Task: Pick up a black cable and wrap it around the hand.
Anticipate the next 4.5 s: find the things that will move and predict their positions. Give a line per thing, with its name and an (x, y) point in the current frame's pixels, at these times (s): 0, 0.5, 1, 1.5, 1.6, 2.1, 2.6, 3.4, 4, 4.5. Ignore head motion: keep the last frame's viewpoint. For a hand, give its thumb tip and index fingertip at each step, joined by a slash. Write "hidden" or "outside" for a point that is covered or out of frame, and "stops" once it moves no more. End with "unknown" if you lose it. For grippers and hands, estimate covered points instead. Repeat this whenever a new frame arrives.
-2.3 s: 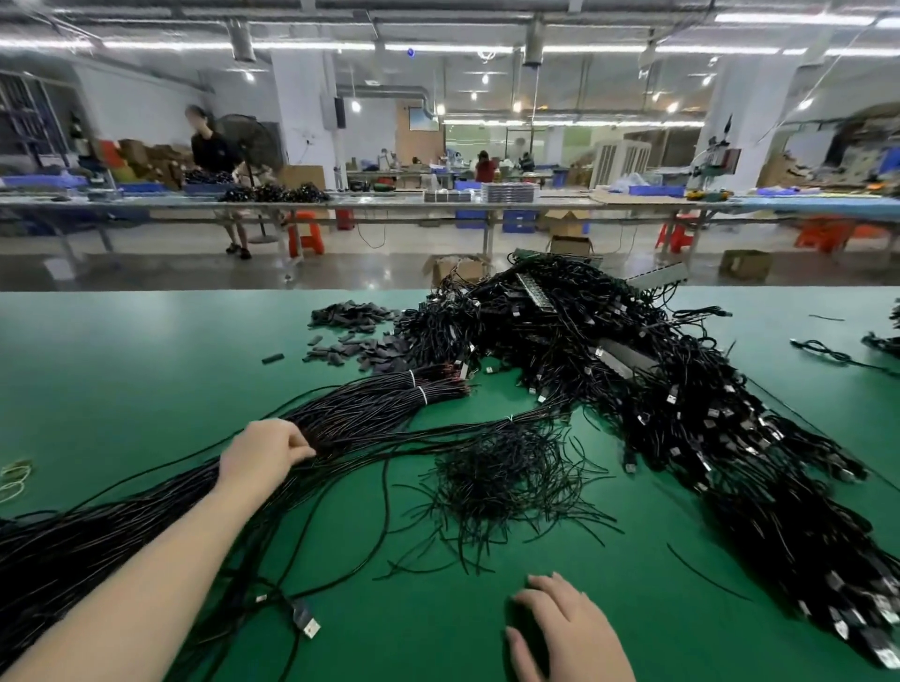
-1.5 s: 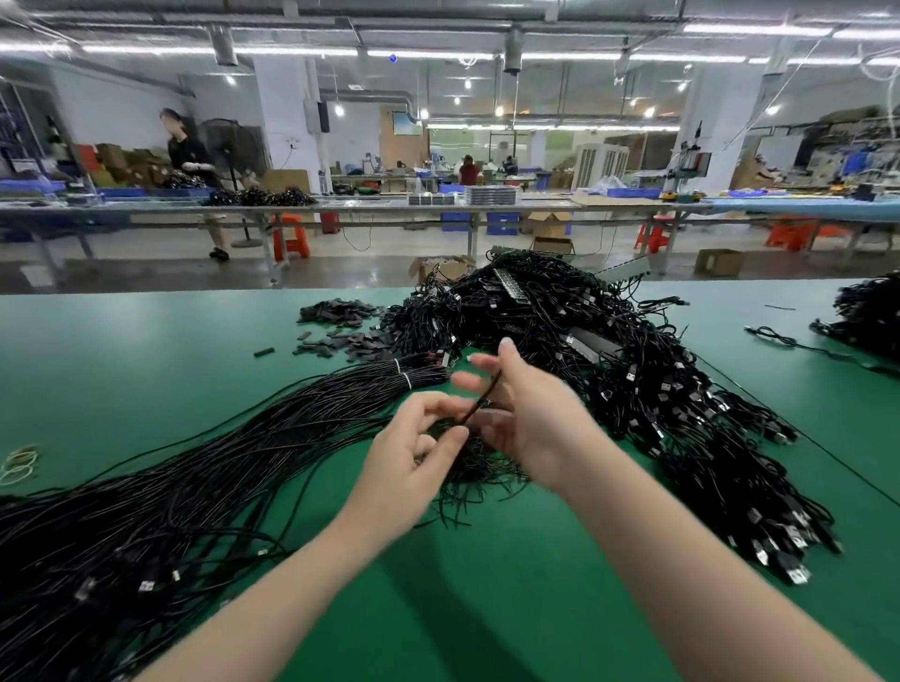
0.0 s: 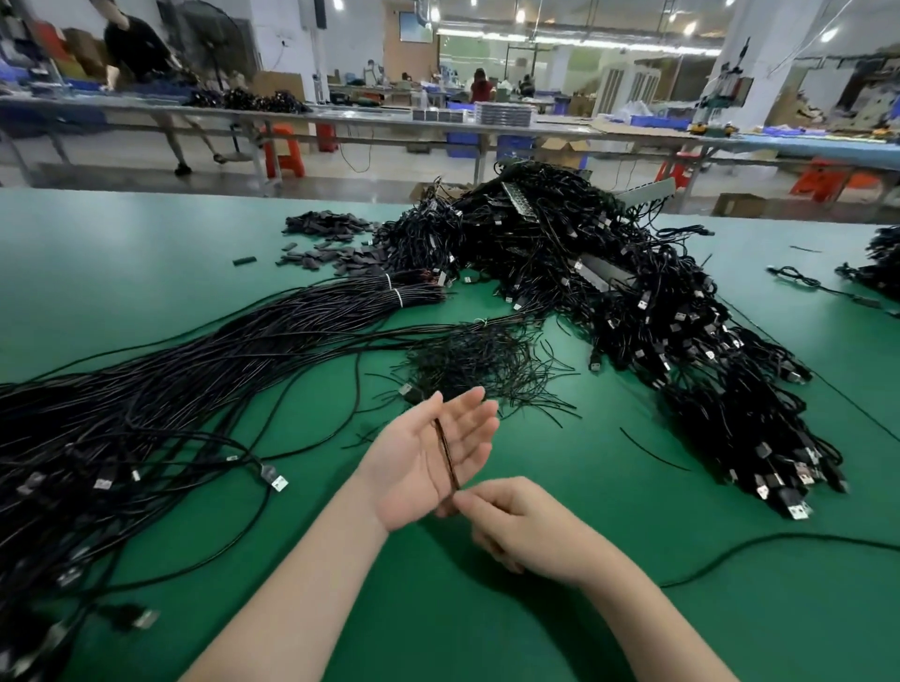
black USB cable: (447, 458) (505, 448) (470, 469) (453, 479) (466, 505) (435, 447) (477, 468) (477, 467) (488, 461) hidden
left hand: (445, 393)/(485, 396) (494, 434)/(533, 463) (472, 416)/(529, 428) (480, 430)/(491, 483) (506, 458)/(537, 520) (420, 390)/(469, 383) (482, 421)/(528, 448) (472, 414)/(488, 434) (499, 424)/(513, 453) (512, 456)/(529, 406)
right hand: (451, 493)/(440, 530) (525, 439)/(524, 480) (472, 496)/(468, 529) (487, 495)/(553, 510) (515, 461)/(576, 495) (472, 497)/(462, 523) (519, 439)/(494, 455) (450, 484)/(494, 481) (468, 464)/(492, 440) (503, 451)/(515, 457)

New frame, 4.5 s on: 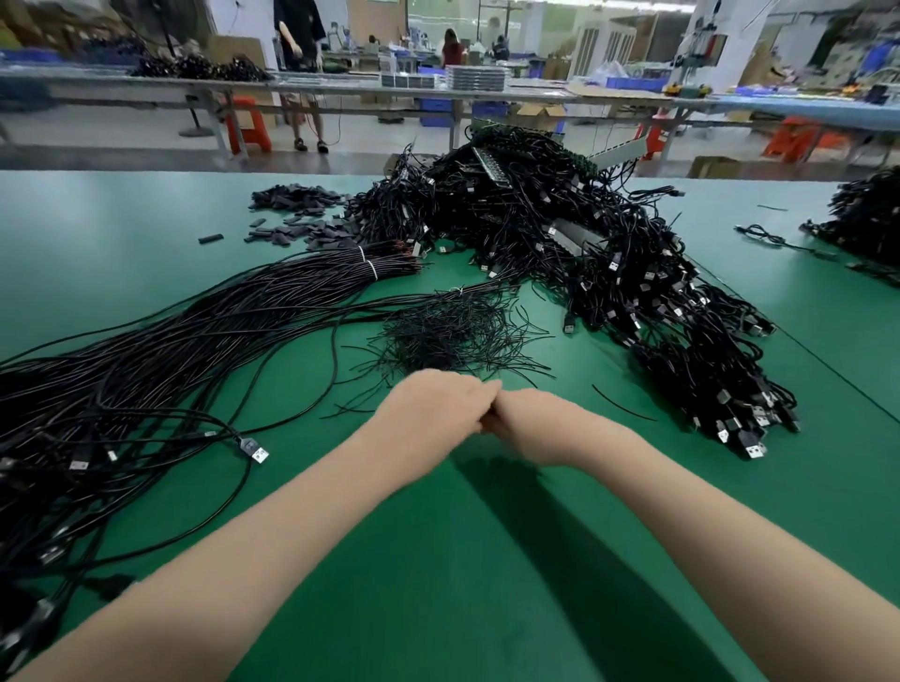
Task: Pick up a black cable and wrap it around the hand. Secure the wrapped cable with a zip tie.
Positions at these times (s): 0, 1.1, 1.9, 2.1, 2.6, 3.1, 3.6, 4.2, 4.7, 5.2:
black USB cable: hidden (439, 361) (457, 385) (464, 381) (499, 405) (452, 367) (455, 366) (460, 372) (465, 420) (461, 442)
thin black twist tie: (620, 405) (588, 401) (490, 336) (465, 375) (465, 387) (454, 380) (451, 381) (457, 382) (471, 394) (470, 410)
left hand: (488, 415)/(502, 367) (436, 369)/(451, 389) (457, 386)/(448, 407) (457, 387)/(443, 409) (485, 410)/(475, 418) (448, 371)/(457, 396) (447, 370)/(456, 371) (453, 376)/(455, 378) (477, 384)/(494, 387) (473, 418)/(484, 405)
right hand: (480, 412)/(492, 417) (600, 401)/(618, 407) (457, 379)/(459, 376) (480, 372)/(483, 375) (463, 391)/(479, 391) (458, 373)/(457, 387) (455, 389)/(450, 388) (461, 386)/(461, 382) (479, 405)/(476, 405) (475, 428)/(475, 429)

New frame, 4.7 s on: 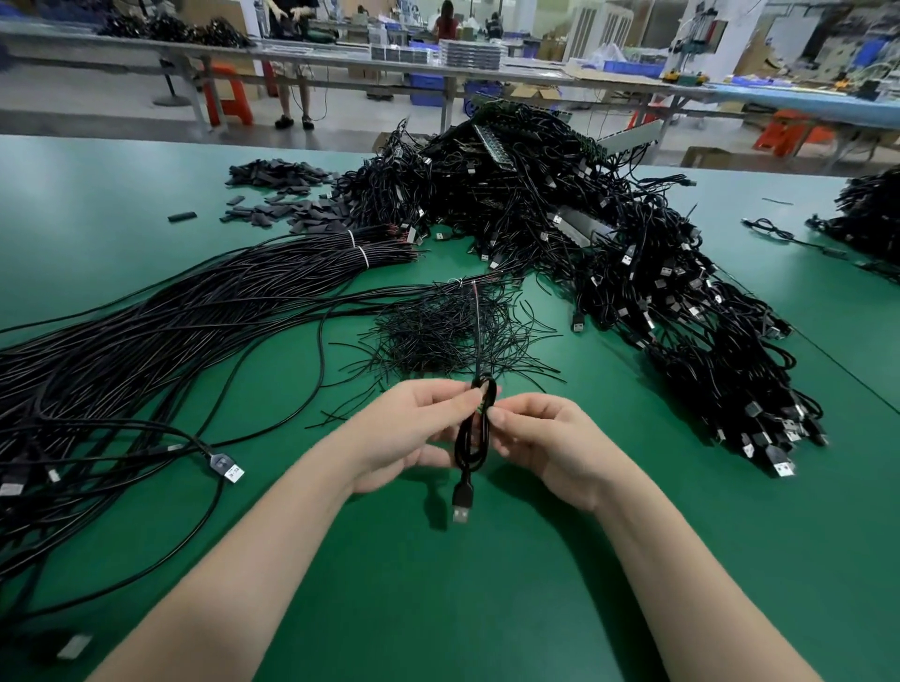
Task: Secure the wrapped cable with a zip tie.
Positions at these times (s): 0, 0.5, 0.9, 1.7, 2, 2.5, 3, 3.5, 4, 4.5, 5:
black USB cable: (472, 436) (468, 462) (470, 456) (459, 442) (457, 440) (445, 441) (443, 429) (452, 442) (436, 434) (439, 436) (444, 436)
thin black twist tie: (482, 409) (480, 429) (482, 426) (479, 412) (481, 408) (474, 417) (462, 396) (486, 409) (466, 411) (471, 404) (475, 402)
left hand: (488, 396)/(506, 398) (483, 436)/(495, 419) (484, 428)/(490, 419) (479, 411)/(488, 398) (480, 406)/(489, 397) (477, 405)/(488, 407) (461, 395)/(473, 383) (477, 412)/(487, 395) (468, 399)/(485, 397) (460, 393)/(477, 381) (468, 398)/(484, 392)
right hand: (489, 419)/(485, 420) (484, 446)/(484, 447) (481, 437)/(485, 441) (473, 414)/(475, 425) (476, 411)/(482, 417) (501, 423)/(480, 413) (463, 402)/(463, 421) (476, 417)/(473, 417) (498, 408)/(480, 415) (459, 407)/(459, 423) (467, 412)/(470, 408)

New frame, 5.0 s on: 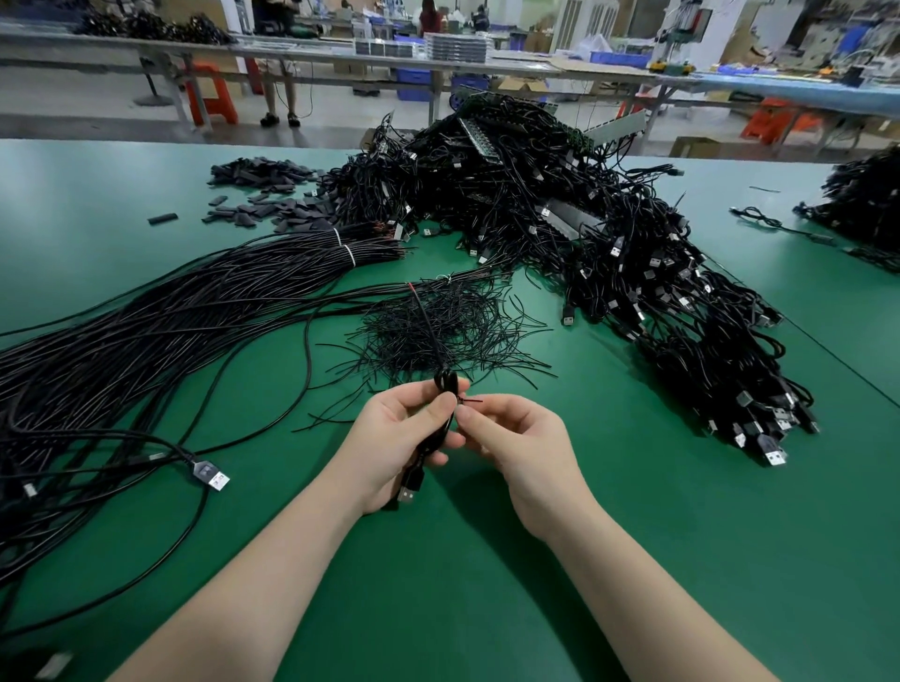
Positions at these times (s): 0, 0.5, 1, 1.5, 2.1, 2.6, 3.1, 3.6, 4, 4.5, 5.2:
black USB cable: (433, 436) (426, 428) (435, 438) (428, 433) (445, 439) (444, 438) (434, 402) (435, 399) (456, 403) stops
thin black twist tie: (464, 401) (453, 397) (459, 407) (452, 401) (466, 405) (462, 403) (422, 378) (426, 376) (441, 382) (452, 381) (477, 386)
left hand: (456, 397)/(472, 390) (446, 390)/(465, 382) (457, 401)/(475, 396) (456, 390)/(474, 394) (461, 403)/(479, 387) (464, 398)/(476, 403) (423, 376)/(432, 359) (423, 373)/(436, 360) (439, 377)/(456, 378) (450, 380)/(473, 379) (475, 423)/(467, 391)
right hand: (456, 411)/(459, 407) (467, 400)/(458, 394) (457, 413)/(453, 423) (477, 396)/(466, 394) (465, 408)/(465, 422) (482, 410)/(471, 401) (438, 414)/(437, 429) (430, 419)/(439, 439) (455, 412)/(458, 443) (457, 412)/(456, 443) (485, 385)/(479, 384)

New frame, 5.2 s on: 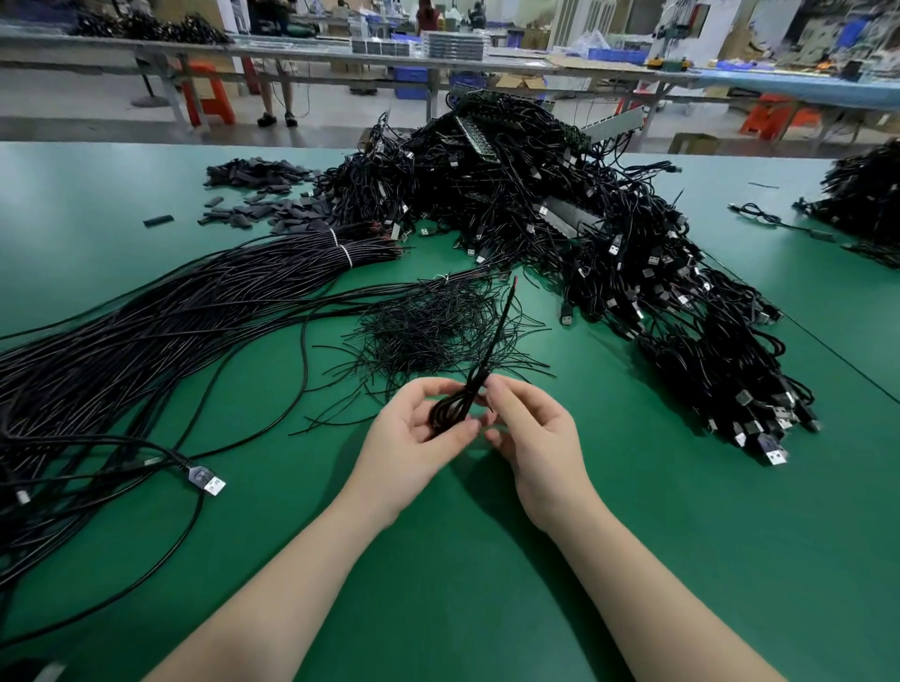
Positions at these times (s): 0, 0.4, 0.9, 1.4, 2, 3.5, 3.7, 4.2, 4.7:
black USB cable: (457, 405) (458, 406) (461, 399) (465, 397) (470, 408) (461, 424) (463, 421) (466, 429) (482, 396)
thin black twist tie: (474, 388) (473, 388) (472, 387) (476, 394) (468, 411) (455, 394) (457, 397) (461, 409) (476, 387)
left hand: (473, 425)/(464, 392) (466, 421)/(475, 390) (466, 416)/(467, 380) (471, 406)/(477, 383) (470, 426)/(479, 398) (452, 400)/(472, 401) (453, 402)/(472, 402) (462, 406)/(483, 422) (464, 408)/(484, 387)
right hand: (483, 387)/(476, 385) (467, 399)/(467, 400) (469, 394)/(462, 404) (475, 405)/(475, 411) (477, 408)/(470, 409) (459, 407)/(455, 394) (460, 404)/(464, 398) (460, 412)/(467, 398) (477, 389)/(476, 379)

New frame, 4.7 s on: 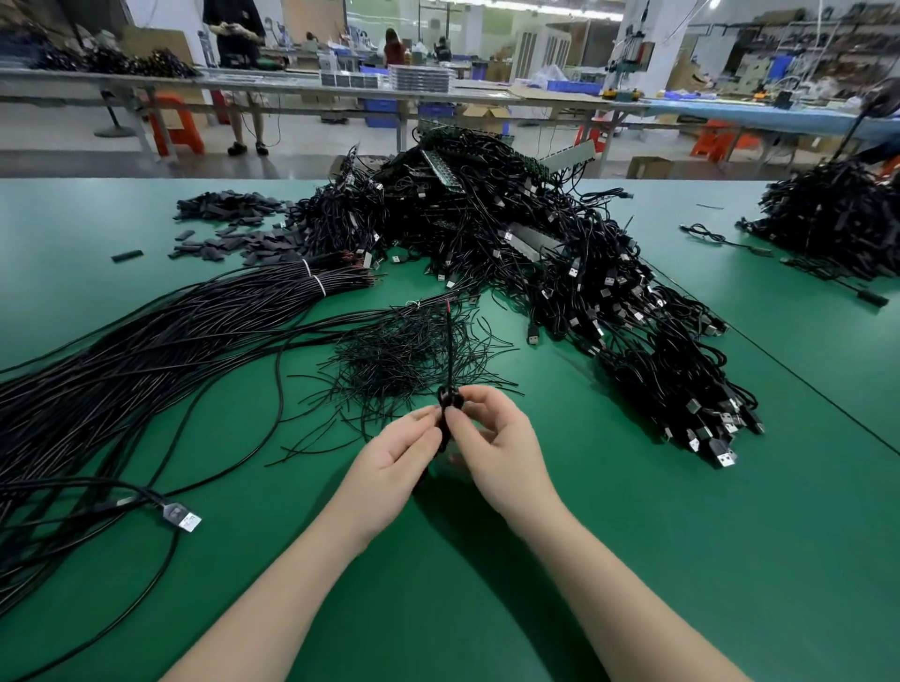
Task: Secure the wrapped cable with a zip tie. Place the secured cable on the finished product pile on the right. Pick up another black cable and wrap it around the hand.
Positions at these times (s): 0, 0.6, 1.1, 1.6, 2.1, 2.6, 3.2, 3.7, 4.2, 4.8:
black USB cable: (446, 419) (647, 379) (641, 392) (641, 392) (641, 392) (641, 392) (641, 392) hidden hidden hidden
black USB cable: hidden hidden (265, 378) (20, 344) (346, 257) (426, 359) (396, 334) (448, 359) (424, 316) (421, 323)
left hand: (437, 429)/(455, 408) (408, 426)/(434, 413) (270, 398)/(239, 395) outside/(24, 105) (343, 277)/(352, 250) (309, 321)/(317, 329) (387, 265)/(441, 274) (463, 328)/(491, 396) (417, 272)/(477, 311) (417, 268)/(486, 318)
right hand: (448, 411)/(447, 401) (643, 395)/(632, 354) (499, 441)/(504, 413) (504, 440)/(508, 421) (389, 236)/(383, 225) (615, 440)/(617, 426) (404, 359)/(407, 397) (477, 314)/(488, 366) (447, 336)/(414, 360) (469, 313)/(436, 346)

